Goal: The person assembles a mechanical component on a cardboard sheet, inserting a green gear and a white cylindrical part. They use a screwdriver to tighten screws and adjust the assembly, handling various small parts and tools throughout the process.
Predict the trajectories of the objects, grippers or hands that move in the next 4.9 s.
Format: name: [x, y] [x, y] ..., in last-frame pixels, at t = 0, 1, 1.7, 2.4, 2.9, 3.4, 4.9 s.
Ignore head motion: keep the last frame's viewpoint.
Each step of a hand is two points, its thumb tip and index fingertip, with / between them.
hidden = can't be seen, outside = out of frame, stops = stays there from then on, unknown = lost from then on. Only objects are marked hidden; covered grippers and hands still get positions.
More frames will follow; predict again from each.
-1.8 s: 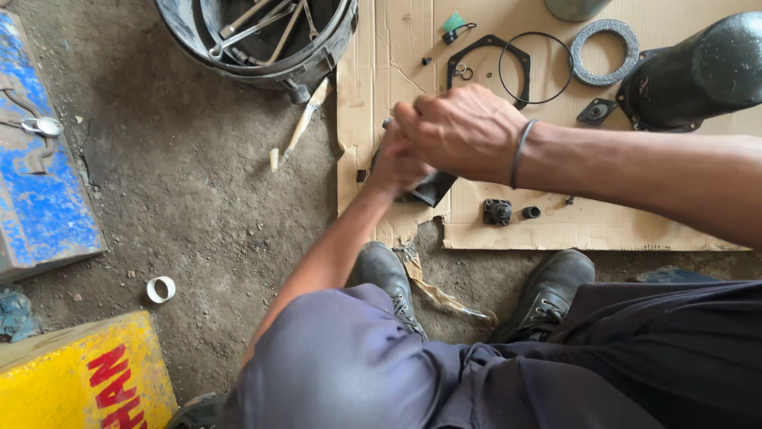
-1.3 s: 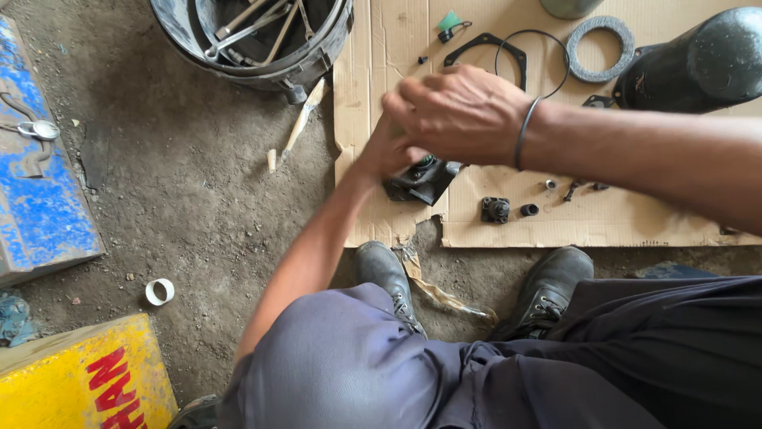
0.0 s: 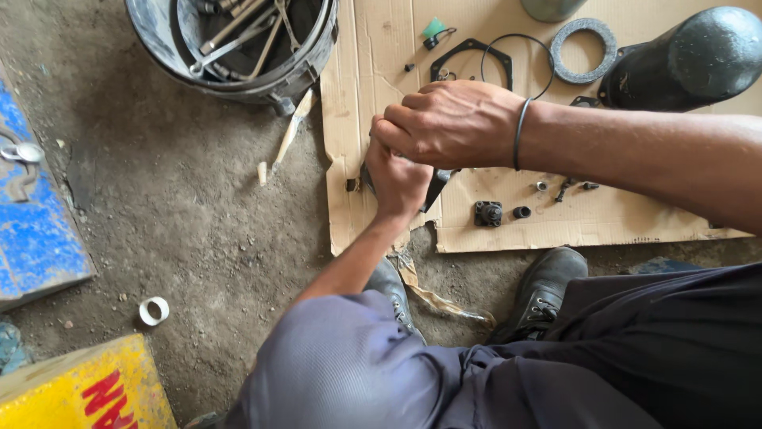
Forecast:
green-handled screwdriver: hidden hidden [440, 127] [453, 134] [430, 152] [468, 161] hidden
left hand: [431, 140]/[419, 136] [436, 151]/[435, 151] [458, 139]/[435, 127] [473, 146]/[462, 128] [488, 159]/[455, 129] [540, 161]/[546, 153] [468, 186]/[474, 159]
right hand: [401, 143]/[399, 126] [400, 153]/[408, 136] [472, 127]/[440, 121] [448, 148]/[436, 132] [490, 155]/[470, 153] [465, 199]/[450, 188] [402, 142]/[404, 132]

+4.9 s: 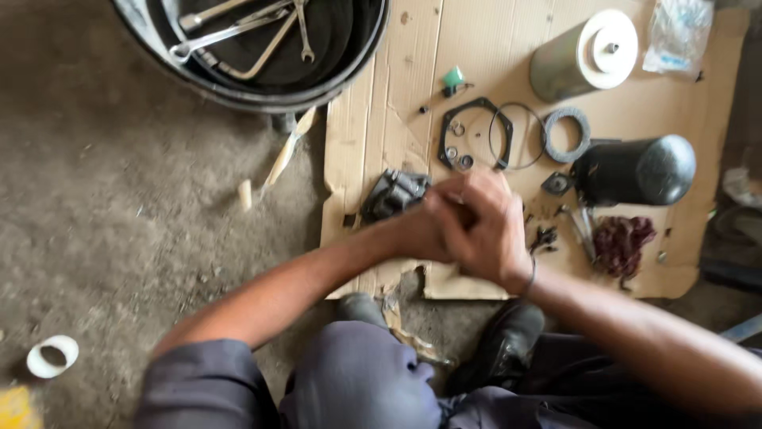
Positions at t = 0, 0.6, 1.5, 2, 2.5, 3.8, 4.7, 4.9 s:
green-handled screwdriver: hidden [457, 182] [487, 146] [485, 136] [472, 137] [460, 194] hidden hidden
left hand: [470, 251]/[483, 225] [393, 175]/[401, 151] [381, 173]/[381, 145] [381, 172]/[382, 149] [382, 170]/[381, 146] [537, 237]/[539, 208] [509, 245]/[519, 237] [508, 223]/[522, 213]
right hand: [435, 200]/[440, 189] [499, 120]/[478, 163] [580, 82]/[543, 147] [581, 85]/[548, 144] [546, 110]/[524, 160] [462, 252]/[448, 209] [480, 186]/[486, 174] [498, 156]/[501, 152]

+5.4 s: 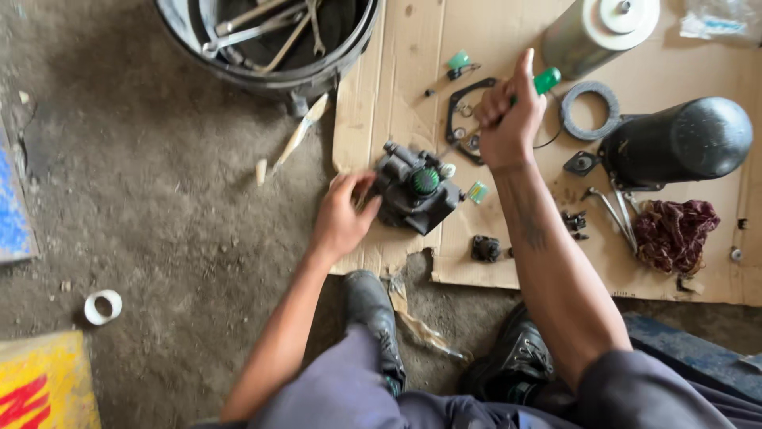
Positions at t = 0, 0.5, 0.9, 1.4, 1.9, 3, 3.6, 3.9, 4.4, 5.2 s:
green-handled screwdriver: [500, 114] [429, 176] [428, 164] [416, 161] [393, 179] hidden [407, 215] [427, 223] [412, 216] [547, 243]
left hand: [381, 199]/[375, 173] [371, 203]/[368, 183] [370, 208]/[368, 191] [369, 205]/[367, 190] [368, 199]/[367, 185] [477, 218]/[460, 178] [515, 244]/[502, 191] [519, 240]/[513, 213] [518, 248]/[519, 230] [533, 238]/[543, 213]
right hand: [527, 56]/[508, 102] [492, 129]/[463, 155] [491, 114]/[462, 140] [486, 107]/[459, 132] [475, 139]/[449, 152] [441, 224]/[370, 189] [411, 277]/[370, 207] [410, 264]/[391, 190] [416, 202]/[428, 179] [520, 156]/[513, 152]

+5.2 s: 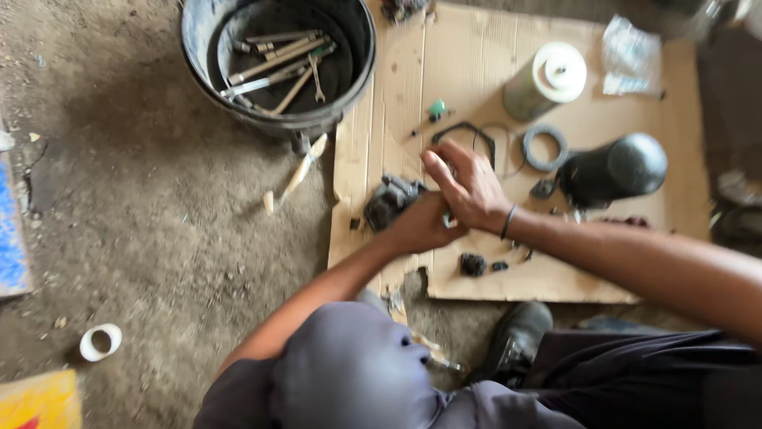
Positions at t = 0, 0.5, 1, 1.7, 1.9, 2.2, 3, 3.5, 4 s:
green-handled screwdriver: [446, 219] [554, 211] [562, 196] [590, 246] [587, 247] [621, 230] stops
black valve housing with green gear: [393, 203] [393, 203] [393, 203] [391, 213] [408, 211] [403, 210] [390, 217] [388, 222] [392, 234]
left hand: [466, 230]/[471, 209] [356, 233]/[348, 207] [347, 225]/[337, 204] [402, 234]/[374, 177] [417, 233]/[391, 175] [411, 230]/[379, 176] [362, 190]/[355, 192] [360, 188]/[357, 197] [368, 226]/[352, 208]
right hand: [428, 162]/[430, 161] [470, 226]/[472, 213] [464, 244]/[467, 228] [543, 271]/[553, 276] [550, 278]/[564, 278] [535, 254]/[542, 253] [429, 218]/[434, 192] [422, 229]/[421, 210] [431, 264]/[438, 237]

